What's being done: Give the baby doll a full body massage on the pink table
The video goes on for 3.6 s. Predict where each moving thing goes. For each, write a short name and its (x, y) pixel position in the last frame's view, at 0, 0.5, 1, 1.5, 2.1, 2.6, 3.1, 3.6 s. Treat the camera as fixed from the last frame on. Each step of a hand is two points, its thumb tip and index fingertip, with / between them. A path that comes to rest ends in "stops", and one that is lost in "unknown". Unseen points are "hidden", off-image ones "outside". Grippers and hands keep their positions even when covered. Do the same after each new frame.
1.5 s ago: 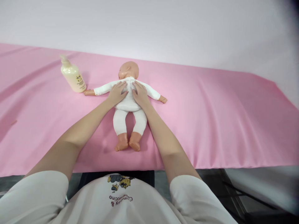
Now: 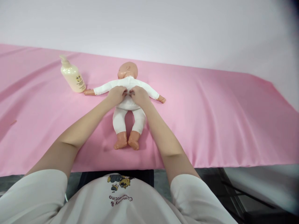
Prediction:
left hand: (125, 92)/(127, 92) (125, 92)/(127, 92) (126, 91)/(126, 82) (126, 95)/(125, 88) (125, 104)/(126, 104) (128, 98)/(128, 97) (127, 93)/(127, 94) (125, 91)/(126, 89)
right hand: (133, 93)/(129, 92) (131, 92)/(128, 92) (133, 89)/(131, 84) (131, 93)/(130, 88) (138, 103)/(131, 105) (136, 98)/(130, 98) (134, 93)/(129, 93) (134, 91)/(129, 89)

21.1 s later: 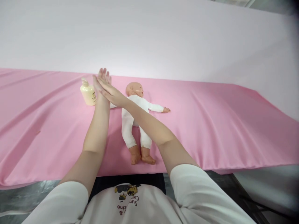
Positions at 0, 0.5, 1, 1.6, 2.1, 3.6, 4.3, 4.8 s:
right hand: (97, 88)/(95, 74) (137, 78)/(138, 69) (138, 83)/(137, 82) (133, 87)/(133, 83) (134, 88)/(133, 84) (137, 87)/(137, 83) (137, 87)/(139, 84) (139, 87)/(139, 85)

